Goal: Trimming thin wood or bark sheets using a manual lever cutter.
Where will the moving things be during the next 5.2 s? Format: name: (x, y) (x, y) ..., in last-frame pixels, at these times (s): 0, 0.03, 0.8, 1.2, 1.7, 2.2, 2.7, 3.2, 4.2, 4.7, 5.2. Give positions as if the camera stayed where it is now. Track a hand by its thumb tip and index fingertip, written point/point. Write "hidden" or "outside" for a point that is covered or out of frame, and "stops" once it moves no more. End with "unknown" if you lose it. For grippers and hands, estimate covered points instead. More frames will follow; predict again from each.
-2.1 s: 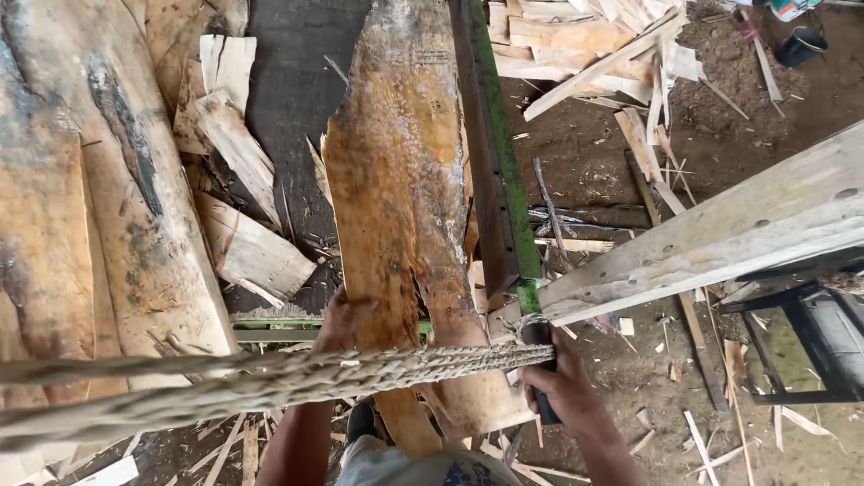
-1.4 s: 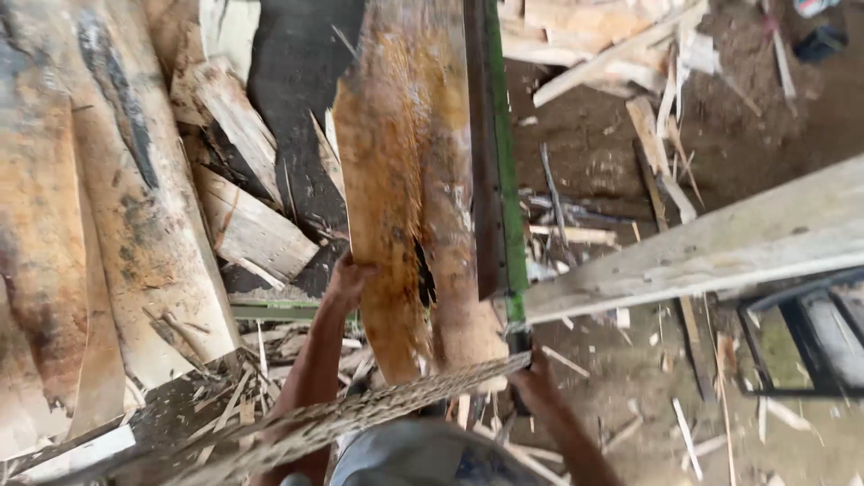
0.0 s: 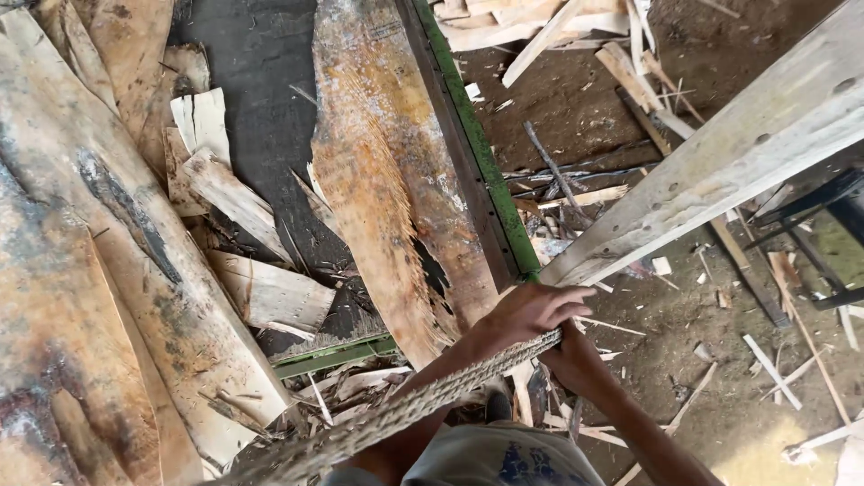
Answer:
mottled wood veneer sheet: (389, 175) (389, 175) (389, 175) (376, 198) (385, 208) (385, 208) (372, 207) (336, 182) (349, 217) (378, 218) (388, 218)
green cutter lever with blade: (479, 169) (481, 168) (479, 178) (480, 192) (487, 176) (487, 176) (487, 176) (487, 176) (486, 165) stops
left hand: (582, 303)/(591, 286) (591, 306)/(598, 290) (571, 301)/(571, 289) (395, 338)/(368, 330) (379, 354)/(377, 346) (366, 352)/(370, 365) (340, 312)/(354, 318) (318, 294)/(346, 295) (349, 313)/(339, 288) (361, 322)/(333, 284) (388, 321)/(355, 283)
right hand: (545, 352)/(553, 326) (548, 351)/(556, 325) (547, 359)/(544, 334) (538, 354)/(531, 337) (497, 360)/(489, 339) (464, 341)/(477, 313) (450, 330)/(458, 294) (401, 326)/(386, 274) (578, 320)/(546, 318) (536, 357)/(546, 310) (542, 358)/(551, 308)

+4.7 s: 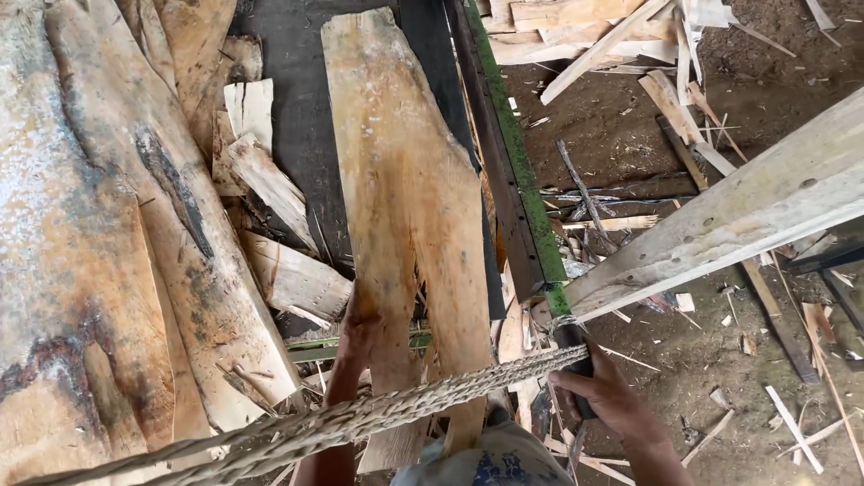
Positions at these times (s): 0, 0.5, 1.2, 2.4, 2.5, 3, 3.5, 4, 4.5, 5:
mottled wood veneer sheet: (414, 223) (427, 222) (441, 203) (441, 215) (445, 216) (452, 212) (453, 206) (448, 209) (441, 216) (455, 205)
green cutter lever with blade: (520, 182) (520, 182) (511, 181) (497, 188) (501, 190) (524, 196) (530, 191) (525, 186) (503, 194) (522, 192)
left hand: (382, 320)/(360, 280) (409, 322)/(383, 281) (424, 295)/(403, 264) (432, 283)/(409, 253) (430, 282)/(410, 253) (437, 284)/(413, 257) (431, 285)/(408, 256) (429, 283)/(403, 259) (422, 289)/(406, 265) (437, 286)/(408, 262)
right hand: (551, 374)/(564, 330) (556, 375)/(569, 329) (557, 361)/(564, 324) (537, 357)/(545, 337) (540, 359)/(548, 337) (558, 369)/(566, 351) (562, 374)/(572, 351) (565, 372)/(573, 340) (544, 369)/(554, 343) (559, 368)/(567, 345)

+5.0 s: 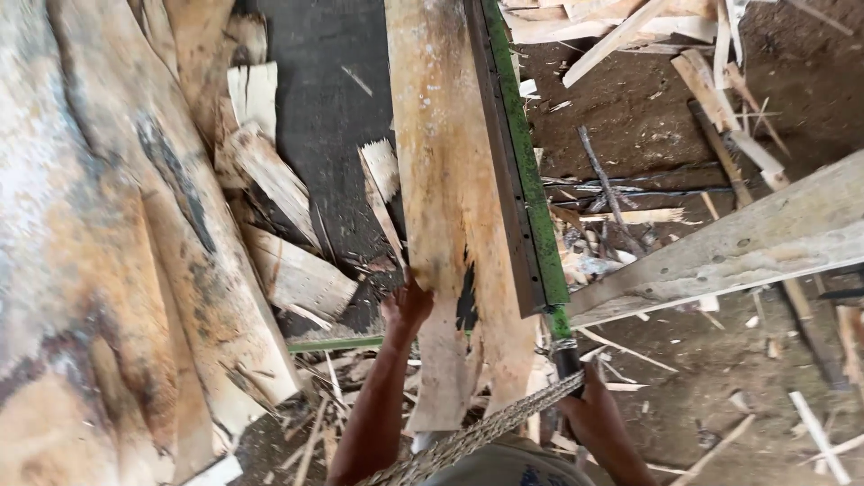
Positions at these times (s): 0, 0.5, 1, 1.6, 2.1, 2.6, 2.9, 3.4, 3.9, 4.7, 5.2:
mottled wood veneer sheet: (456, 203) (460, 200) (460, 188) (460, 188) (460, 188) (454, 201) (453, 207) (433, 239) (376, 243) (317, 249) (57, 414)
green cutter lever with blade: (527, 196) (541, 193) (544, 195) (518, 195) (518, 190) (519, 205) (542, 204) (535, 213) (501, 209) stops
left hand: (432, 290)/(402, 263) (440, 296)/(409, 270) (646, 383)/(622, 359) (612, 366)/(615, 363) (566, 339)/(555, 296) (488, 334)/(452, 303) (464, 337)/(438, 322) (385, 382)/(388, 376) (275, 409)/(284, 396) (144, 478)/(135, 439) (180, 464)/(145, 424)
right hand: (553, 392)/(565, 367) (557, 395)/(572, 380) (561, 398)/(580, 374) (576, 376)/(583, 371) (553, 392)/(567, 376) (541, 399)/(554, 382) (559, 417)/(566, 384) (562, 416)/(558, 389) (555, 412)/(536, 388) (324, 337)/(317, 329) outside

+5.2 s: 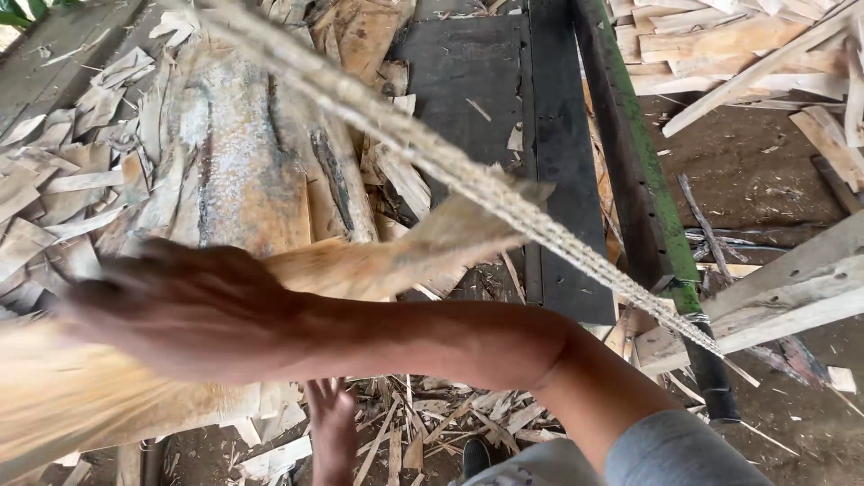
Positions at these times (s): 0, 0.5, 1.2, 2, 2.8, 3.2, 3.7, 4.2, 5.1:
mottled wood veneer sheet: (270, 324) (187, 198) (427, 282) (447, 254) (508, 277) (505, 276) (513, 252) (523, 250) (487, 277)
left hand: (348, 387)/(307, 360) (274, 318)/(262, 300) (385, 287)/(381, 293) (431, 343)/(420, 351) (458, 375)/(459, 360) (461, 365)/(453, 354) (464, 371)/(448, 358) (485, 373)/(473, 352) (446, 371)/(444, 357)

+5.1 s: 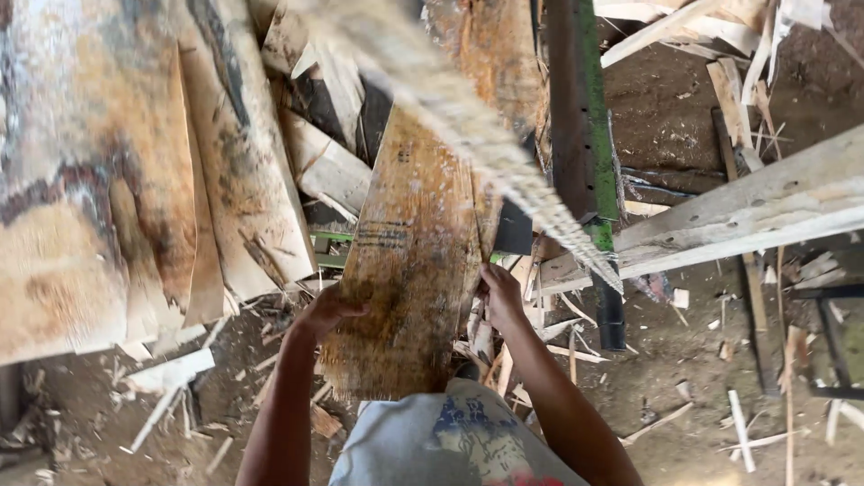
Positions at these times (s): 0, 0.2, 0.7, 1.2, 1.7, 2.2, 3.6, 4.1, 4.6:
mottled wood veneer sheet: (425, 216) (420, 216) (396, 226) (392, 244) (307, 252) (275, 258) (244, 212) (254, 158) (392, 221)
tapered veneer strip: hidden hidden hidden hidden (455, 122) (474, 137) (394, 8) (348, 1) (348, 1)
left hand: (365, 309)/(366, 293) (362, 314)/(364, 301) (340, 313)/(342, 287) (319, 312)/(322, 295) (206, 358)/(201, 342) (188, 325)/(186, 322) (163, 305)/(177, 293) (183, 252)/(183, 231) (352, 242)/(354, 235)
right hand: (483, 268)/(482, 267) (488, 255)/(484, 259) (484, 236)/(485, 238) (488, 238)/(483, 245) (495, 290)/(494, 296) (506, 260)/(496, 254) (402, 160)/(441, 143) (392, 277)/(363, 259) (428, 293)/(452, 288)

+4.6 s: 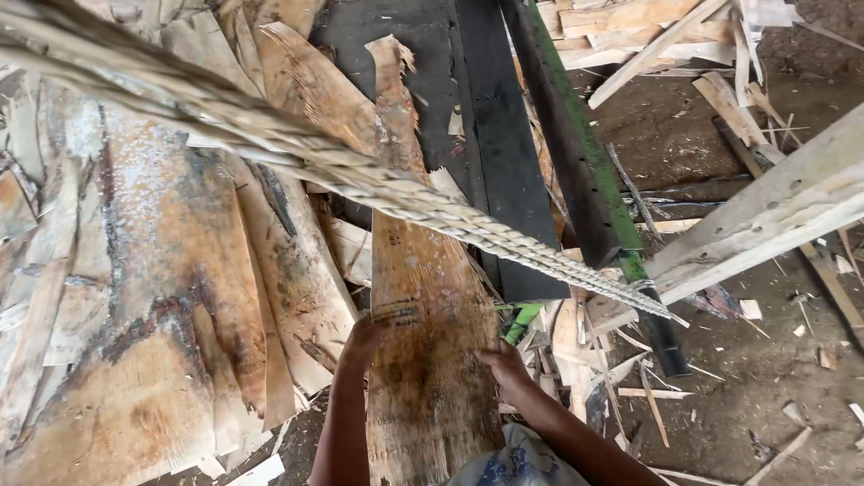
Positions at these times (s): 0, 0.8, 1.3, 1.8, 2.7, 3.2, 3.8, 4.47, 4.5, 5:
mottled wood veneer sheet: (425, 290) (350, 259) (312, 330) (312, 333) (331, 301) (386, 225) (396, 233) (371, 251) (364, 255) (442, 233)
green cutter lever with blade: (594, 169) (594, 169) (577, 185) (600, 183) (624, 182) (600, 181) (611, 173) (623, 165) (621, 165) (621, 173)
left hand: (393, 320)/(394, 312) (274, 339)/(261, 305) (344, 369)/(367, 366) (324, 396)/(335, 386) (340, 392)/(350, 395) (376, 267)/(372, 261) (388, 266)/(386, 262) (392, 281)/(395, 278) (394, 279)/(397, 278) (429, 298)/(396, 285)
right hand: (477, 349)/(498, 339) (468, 380)/(460, 364) (674, 336)/(632, 330) (636, 351)/(629, 313) (642, 353)/(634, 306) (628, 353)/(625, 321) (642, 330)/(647, 293) (644, 336)/(647, 300) (642, 338)/(647, 303) (639, 342)/(643, 319)

